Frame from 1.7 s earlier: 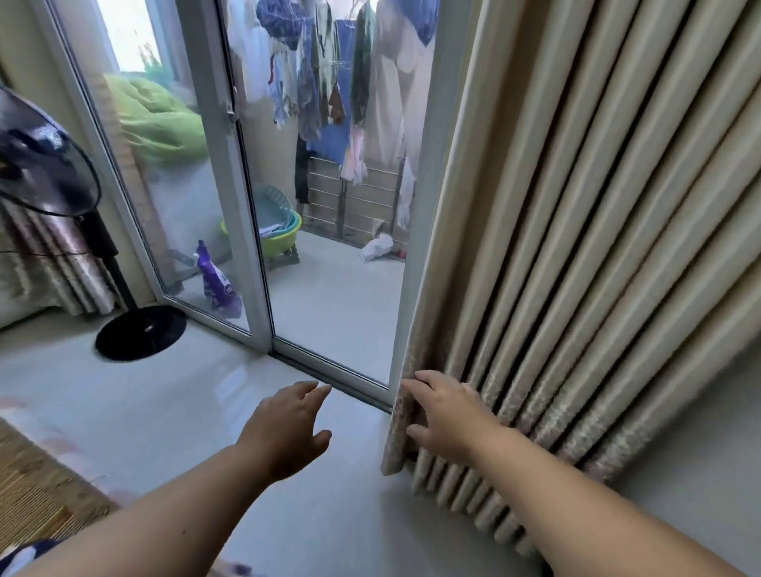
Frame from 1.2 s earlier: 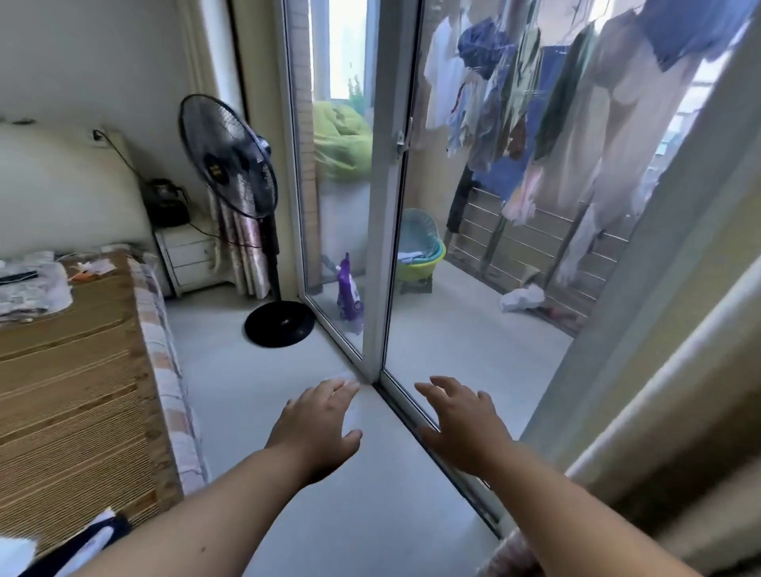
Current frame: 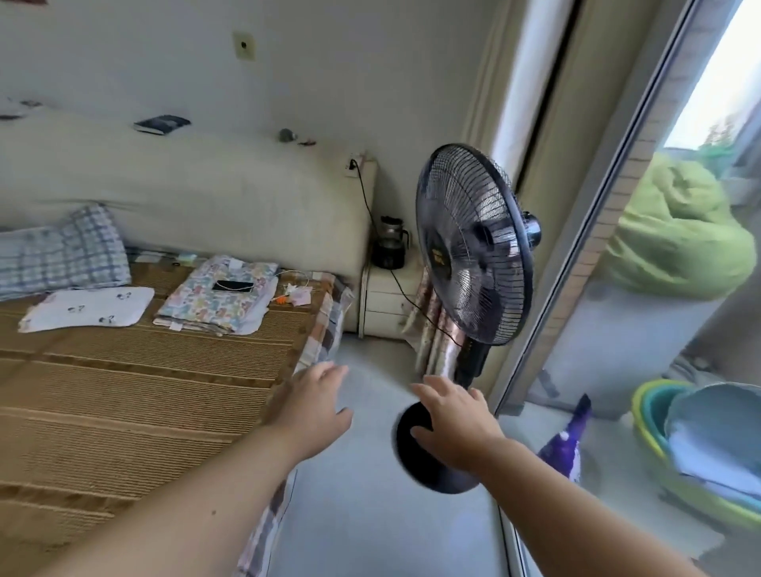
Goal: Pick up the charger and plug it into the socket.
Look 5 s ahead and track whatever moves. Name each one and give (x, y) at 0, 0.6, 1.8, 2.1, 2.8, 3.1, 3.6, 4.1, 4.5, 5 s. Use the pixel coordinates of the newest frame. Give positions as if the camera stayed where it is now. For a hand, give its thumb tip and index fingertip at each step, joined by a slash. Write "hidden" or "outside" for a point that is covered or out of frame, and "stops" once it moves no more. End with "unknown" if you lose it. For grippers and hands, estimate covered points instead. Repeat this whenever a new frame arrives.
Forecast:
white charger plug: (235, 263) (235, 263) (235, 263) (235, 263) (234, 264) (240, 263) (252, 207) (295, 131) (354, 125) (350, 146)
white charging cable: hidden (247, 286) (247, 286) (247, 286) (250, 293) (221, 282) (230, 214) (275, 150) (308, 163) (293, 147)
left hand: (353, 403)/(346, 359) (317, 259)/(315, 239) (244, 238)/(229, 235) (242, 245)/(227, 244) (229, 284)/(216, 285) (226, 281)/(227, 282) (234, 215)/(228, 212) (270, 157)/(275, 152) (287, 183)/(294, 182) (290, 153)/(297, 152)
right hand: (413, 426)/(409, 378) (352, 273)/(352, 252) (267, 227)/(262, 220) (256, 232)/(249, 225) (236, 265)/(234, 261) (242, 265)/(240, 263) (250, 209)/(246, 207) (290, 131)/(292, 134) (350, 123)/(354, 125) (348, 146)/(352, 144)

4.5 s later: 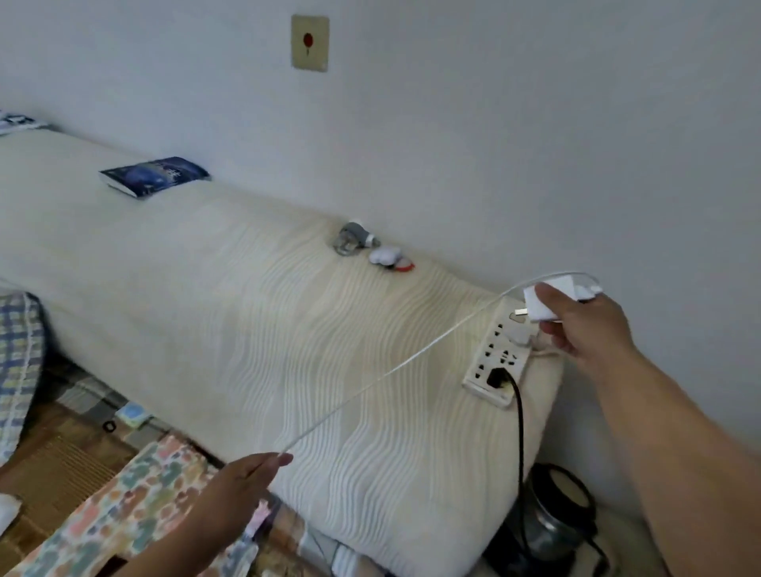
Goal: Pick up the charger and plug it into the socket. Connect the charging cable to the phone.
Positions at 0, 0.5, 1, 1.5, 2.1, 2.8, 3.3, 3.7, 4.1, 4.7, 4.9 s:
white charger plug: (551, 299) (504, 322) (486, 326) (474, 338) (469, 334) hidden hidden hidden hidden hidden hidden
white charging cable: (363, 390) (339, 312) (367, 316) (379, 325) (365, 339) (244, 401) (206, 540) (110, 569) (202, 540) (217, 550) (202, 533)
black smartphone: (112, 566) (112, 566) (112, 566) (112, 566) (112, 566) (112, 566) (112, 566) (112, 566) (112, 566) outside (113, 542)
left hand: (279, 454)/(299, 460) (318, 342)/(342, 343) (355, 341)/(375, 341) (372, 349)/(390, 348) (357, 364)/(370, 363) (158, 492)/(174, 502) (158, 555)/(169, 542) outside outside outside (115, 560)/(121, 556)
right hand: (535, 285)/(547, 292) (500, 326)/(510, 312) (482, 330)/(485, 308) (475, 341)/(473, 324) (458, 341)/(470, 306) (320, 361)/(320, 363) (114, 509)/(129, 549) (107, 563)/(93, 569) (179, 509)/(170, 516) (194, 525)/(192, 529) (169, 504)/(163, 518)

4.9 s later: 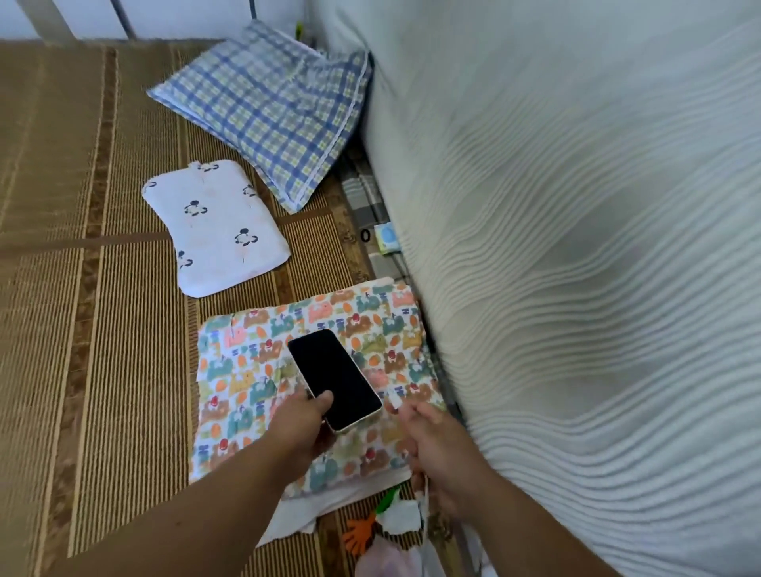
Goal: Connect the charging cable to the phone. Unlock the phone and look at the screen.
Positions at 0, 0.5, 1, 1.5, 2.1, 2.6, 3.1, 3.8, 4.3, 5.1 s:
white charging cable: (426, 494) outside outside outside stops
black smartphone: (334, 379) (335, 230) (271, 277) hidden (444, 361) (442, 383) (436, 406) (407, 412) (356, 376) (329, 372)
left hand: (328, 395)/(333, 391) (313, 274)/(332, 283) (225, 411)/(296, 350) (359, 515)/(481, 427) (358, 494)/(428, 425) (361, 512)/(426, 426) (347, 523)/(408, 442) (333, 486)/(380, 429) (311, 434)/(348, 402) (312, 393)/(320, 387)
right hand: (400, 401)/(385, 406) (465, 410)/(406, 463) unknown

